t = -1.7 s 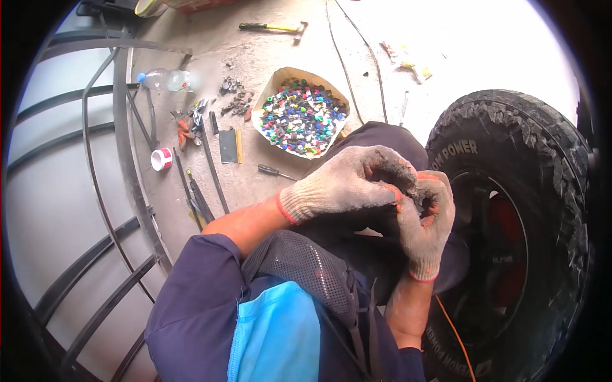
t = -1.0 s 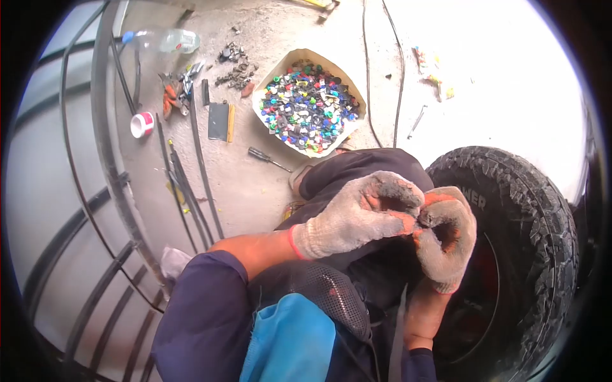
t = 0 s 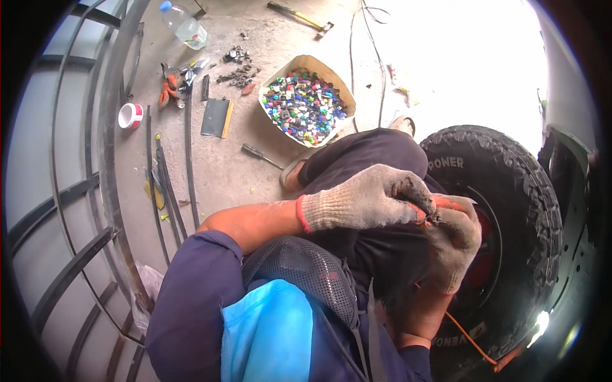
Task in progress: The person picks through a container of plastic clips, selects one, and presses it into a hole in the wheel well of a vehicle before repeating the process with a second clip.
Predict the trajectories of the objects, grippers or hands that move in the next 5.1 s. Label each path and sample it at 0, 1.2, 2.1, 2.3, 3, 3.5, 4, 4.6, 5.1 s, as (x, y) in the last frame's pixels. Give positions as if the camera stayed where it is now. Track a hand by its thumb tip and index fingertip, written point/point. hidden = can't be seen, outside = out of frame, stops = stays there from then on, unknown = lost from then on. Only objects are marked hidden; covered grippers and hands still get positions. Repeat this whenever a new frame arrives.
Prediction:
small black plastic clip: (431, 218) (442, 153) (439, 150) (445, 145) (446, 148) (446, 148) hidden hidden hidden
left hand: (415, 217)/(426, 207) (431, 157)/(439, 144) (423, 140)/(423, 131) (346, 91)/(348, 92) (314, 123)/(313, 119) (324, 131)/(317, 128) (326, 132)/(321, 131) (307, 126)/(304, 126) (341, 122)/(344, 118)
right hand: (418, 221)/(434, 210) (439, 156)/(445, 146) (438, 156)/(443, 145) (441, 152)/(449, 143) (446, 155)/(451, 147) (445, 155)/(451, 148) (440, 146)/(446, 142) (398, 108)/(391, 96) (376, 125)/(368, 114)

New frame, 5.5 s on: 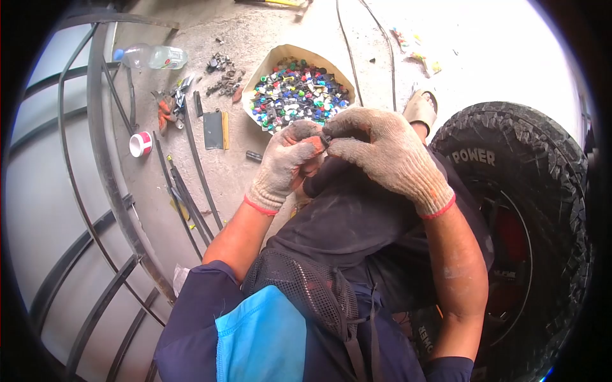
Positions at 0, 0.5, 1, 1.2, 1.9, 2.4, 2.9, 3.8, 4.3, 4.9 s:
left hand: (316, 137)/(321, 129) (326, 139)/(330, 136) (275, 87)/(267, 81) (294, 98)/(285, 92) (296, 122)/(289, 108) (276, 109)/(269, 96) (319, 135)/(308, 116) (278, 108)/(283, 101) (270, 111)/(267, 94) (304, 127)/(309, 114)
right hand: (338, 146)/(332, 129) (382, 136)/(375, 122) (471, 118)/(467, 103) (476, 114)/(471, 98) (479, 120)/(474, 104) (481, 119)/(476, 103) (478, 120)/(472, 104) (479, 121)/(473, 105) (477, 120)/(471, 106) (475, 118)/(469, 105)

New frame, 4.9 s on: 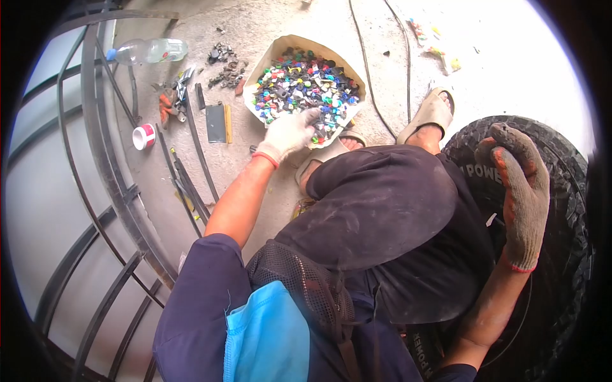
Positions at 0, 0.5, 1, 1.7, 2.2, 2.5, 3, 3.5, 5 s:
round-headed black plastic clip: hidden hidden hidden hidden hidden (396, 145) (429, 151) stops
left hand: (309, 125)/(315, 111) (293, 110)/(300, 93) (291, 94)/(284, 75) (302, 79)/(299, 76) (321, 89)/(327, 85) (388, 138)/(392, 125) (420, 149)/(418, 143) (408, 150)/(407, 134) (410, 156)/(411, 132)
right hand: (500, 146)/(494, 127) (502, 150)/(497, 128) (501, 147)/(497, 127) (502, 145)/(498, 126) (462, 140)/(448, 118) (449, 148)/(437, 129) (444, 158)/(438, 133) (439, 166)/(435, 145) (440, 160)/(425, 141)

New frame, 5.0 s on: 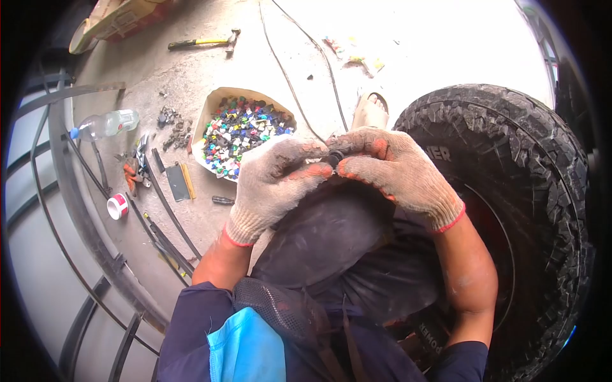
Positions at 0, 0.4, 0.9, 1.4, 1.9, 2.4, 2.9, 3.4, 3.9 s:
left hand: (323, 170)/(318, 149) (326, 173)/(325, 147) (322, 170)/(322, 144) (320, 167)/(320, 141) (330, 172)/(325, 144) (334, 172)/(326, 147) (333, 165)/(328, 140) (326, 157)/(329, 139) (294, 130)/(296, 125)
right hand: (344, 164)/(333, 151) (343, 167)/(334, 158) (345, 166)/(341, 162) (344, 165)/(340, 159) (345, 164)/(343, 162) (347, 168)/(338, 160) (348, 163)/(344, 162) (345, 157)/(342, 159) (345, 146)/(346, 151)

